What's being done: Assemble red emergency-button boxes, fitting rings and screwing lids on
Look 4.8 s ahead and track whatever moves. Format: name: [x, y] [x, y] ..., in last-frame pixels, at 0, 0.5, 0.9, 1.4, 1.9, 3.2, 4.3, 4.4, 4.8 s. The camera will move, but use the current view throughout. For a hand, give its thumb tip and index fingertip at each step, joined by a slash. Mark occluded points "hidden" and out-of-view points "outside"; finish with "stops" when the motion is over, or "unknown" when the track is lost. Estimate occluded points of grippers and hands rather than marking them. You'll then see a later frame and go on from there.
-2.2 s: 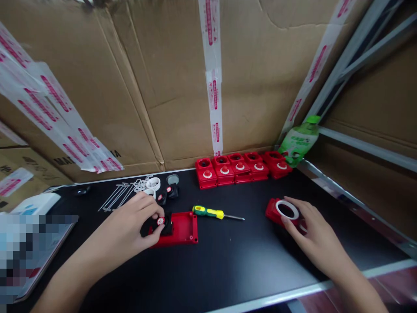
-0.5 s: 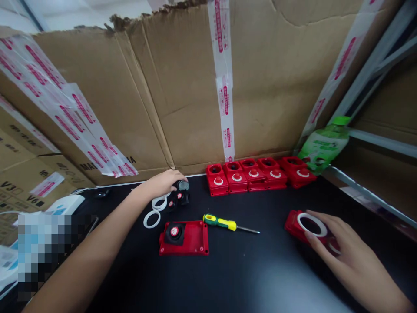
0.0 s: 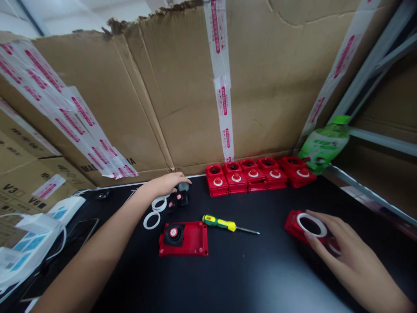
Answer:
red box lid with white ring: [311, 230] [311, 230] [312, 231] [312, 231] [312, 232] [312, 232] [248, 219] [234, 220] [200, 225]
red box base: [184, 239] [184, 239] [184, 239] [184, 239] [184, 239] [184, 239] [184, 250] [184, 250] [184, 254]
black switch with red button: [174, 234] [174, 234] [174, 234] [174, 234] [174, 234] [174, 234] [174, 248] stops
clear round disc: [183, 186] [183, 186] [183, 187] [182, 186] [169, 215] [174, 230] [174, 244] stops
right hand: [307, 234]/[305, 218] [308, 235]/[305, 218] [308, 233]/[304, 216] [309, 234]/[305, 218] [308, 234]/[305, 218] [306, 236]/[310, 211] [249, 229]/[243, 195] [237, 232]/[227, 198] [206, 236]/[191, 203]

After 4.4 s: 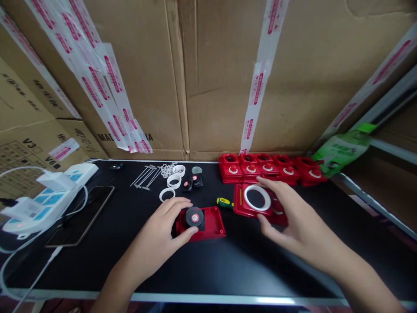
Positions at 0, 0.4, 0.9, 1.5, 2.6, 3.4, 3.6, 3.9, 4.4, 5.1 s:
red box lid with white ring: [260, 202] [228, 201] [198, 218] [198, 220] [200, 219] [202, 219] [202, 221] [201, 221] stops
red box base: [202, 223] [202, 228] [198, 234] [198, 236] [199, 233] [202, 232] [202, 234] [201, 235] [200, 235] [200, 239]
left hand: [193, 225]/[194, 208] [192, 228]/[193, 209] [187, 231]/[184, 198] [189, 231]/[190, 205] [187, 233]/[198, 219] [183, 234]/[191, 209] [184, 235]/[190, 210] [182, 236]/[186, 206] [179, 237]/[180, 203] [184, 239]/[178, 202]
right hand: [260, 213]/[255, 181] [231, 212]/[220, 181] [202, 232]/[188, 197] [203, 233]/[189, 202] [204, 233]/[190, 211] [215, 236]/[209, 202] [214, 240]/[209, 203] [216, 243]/[211, 202] [216, 244]/[212, 204] [222, 248]/[217, 210]

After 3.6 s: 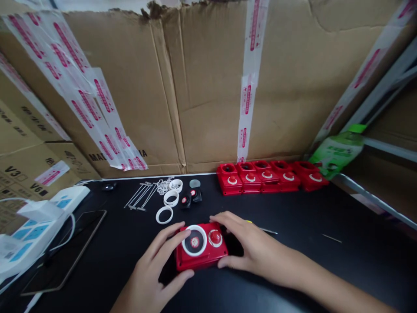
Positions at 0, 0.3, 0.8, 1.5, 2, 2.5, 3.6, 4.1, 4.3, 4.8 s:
left hand: [184, 262]/[190, 232] [182, 262]/[185, 227] [179, 265]/[178, 224] stops
right hand: [219, 266]/[209, 221] [221, 269]/[212, 219] [222, 270]/[213, 221] [229, 274]/[219, 228] [235, 277]/[226, 237] [235, 274]/[226, 234] [206, 186]/[200, 187] [171, 184]/[168, 177] stops

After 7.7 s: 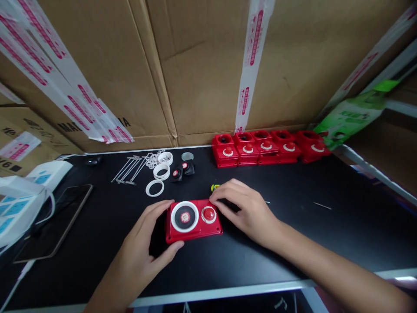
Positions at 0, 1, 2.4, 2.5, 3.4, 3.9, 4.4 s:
small metal screw: [210, 201] [213, 202] [213, 202] [213, 202] [214, 205] [216, 204] [218, 205]
yellow and green screwdriver: [216, 188] [216, 188] [232, 173] [232, 173] [215, 185] [221, 184] [217, 170]
right hand: [214, 203]/[211, 205] [232, 190]/[227, 181] [234, 171]/[235, 148] [233, 173]/[233, 148] [202, 188]/[201, 175] [219, 174]/[203, 175] [208, 178]/[210, 173]

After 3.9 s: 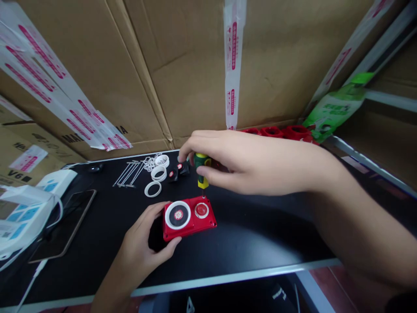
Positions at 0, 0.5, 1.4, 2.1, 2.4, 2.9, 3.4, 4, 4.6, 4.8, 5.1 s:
yellow and green screwdriver: [203, 177] [200, 167] [204, 177] [207, 176] [204, 176] [200, 177] [201, 176] [200, 179] stops
right hand: [200, 169]/[186, 171] [191, 173]/[194, 169] [205, 166]/[195, 170] [210, 172]/[203, 171] [192, 168]/[199, 169] [216, 168]/[193, 175] [203, 179]/[194, 168] [203, 180]/[195, 169] [207, 181]/[194, 169] [212, 174]/[196, 172] [190, 182]/[199, 161]

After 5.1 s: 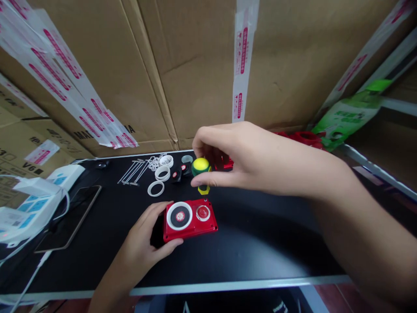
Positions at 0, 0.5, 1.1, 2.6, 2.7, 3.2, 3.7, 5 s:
small metal screw: [205, 199] [204, 200] [202, 200] [198, 203] [199, 203] [199, 203] [202, 202] [192, 203]
right hand: [194, 184]/[204, 163] [196, 177]/[200, 162] [204, 179]/[192, 169] [208, 180]/[198, 178] [200, 182]/[194, 175] [210, 178]/[190, 169] [198, 177]/[200, 174] [197, 185]/[192, 180]

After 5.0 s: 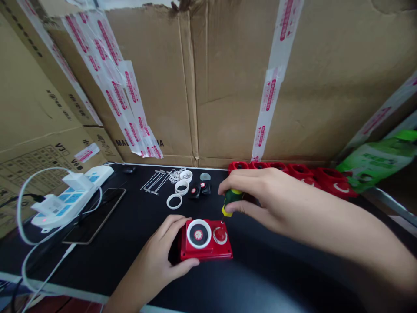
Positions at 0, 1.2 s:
red box base: [207, 255] [205, 264]
small metal screw: [222, 223] [208, 231]
yellow and green screwdriver: [230, 204] [219, 211]
left hand: [189, 253]/[194, 223] [187, 262]/[188, 227]
right hand: [228, 206]/[223, 201] [218, 213]/[208, 189]

